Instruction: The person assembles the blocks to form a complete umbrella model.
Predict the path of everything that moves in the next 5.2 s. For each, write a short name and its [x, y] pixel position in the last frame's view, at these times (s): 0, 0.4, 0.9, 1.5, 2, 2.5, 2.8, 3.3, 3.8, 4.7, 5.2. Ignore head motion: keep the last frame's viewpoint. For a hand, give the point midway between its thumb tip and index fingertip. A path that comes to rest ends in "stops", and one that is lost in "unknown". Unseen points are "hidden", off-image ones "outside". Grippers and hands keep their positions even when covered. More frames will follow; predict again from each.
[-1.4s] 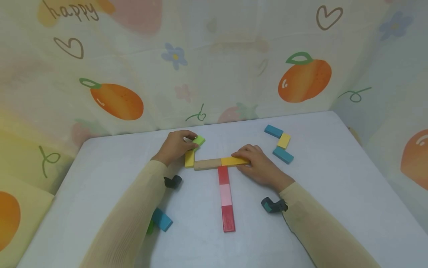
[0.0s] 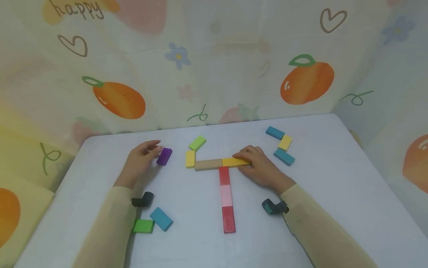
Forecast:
purple block: [165, 156] [165, 155] [165, 154] [169, 146] [183, 133] [204, 129] [212, 129] [216, 131] stops
left hand: [158, 145] [162, 153] [162, 153] [166, 144] [179, 132] [200, 129] [208, 130] [212, 132] stops

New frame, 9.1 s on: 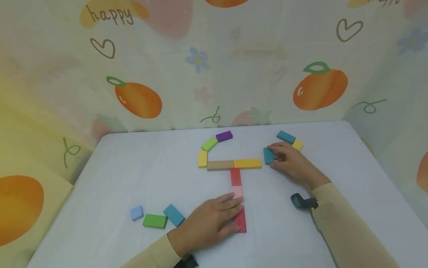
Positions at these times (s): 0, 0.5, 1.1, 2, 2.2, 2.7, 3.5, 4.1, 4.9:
short yellow block: [298, 145] [298, 145] [298, 145] [298, 145] [298, 145] [298, 146] [303, 145] [303, 140] [271, 135]
right hand: [264, 156] [261, 155] [260, 156] [282, 137] [290, 136] [290, 144] [299, 144] [298, 138] [265, 134]

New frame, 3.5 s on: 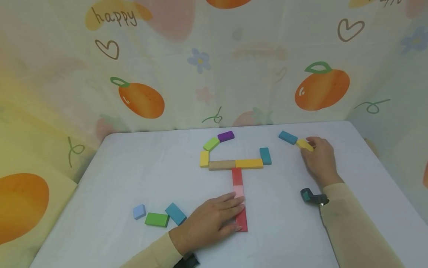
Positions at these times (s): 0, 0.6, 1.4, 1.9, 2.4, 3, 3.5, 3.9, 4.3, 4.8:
short yellow block: [305, 145] [304, 140] [273, 135] [261, 135] [256, 139] stops
right hand: [301, 144] [300, 138] [267, 134] [256, 136] [250, 137] stops

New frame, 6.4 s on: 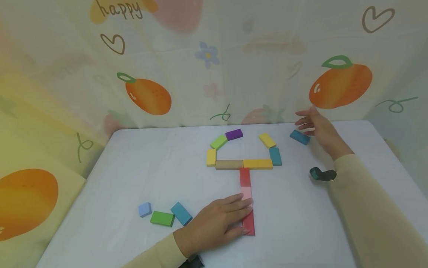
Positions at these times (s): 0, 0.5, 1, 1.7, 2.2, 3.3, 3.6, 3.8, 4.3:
teal-blue block: [300, 137] [300, 137] [299, 135] [293, 133] [274, 128] [249, 132] stops
right hand: [296, 111] [300, 123] [293, 134] [287, 131] [269, 127] [245, 132] stops

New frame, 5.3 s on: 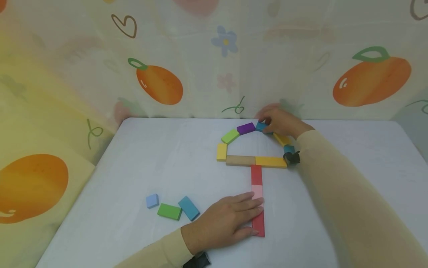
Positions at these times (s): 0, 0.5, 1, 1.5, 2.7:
right hand: [256, 128] [256, 128] [250, 126] [246, 129] unknown

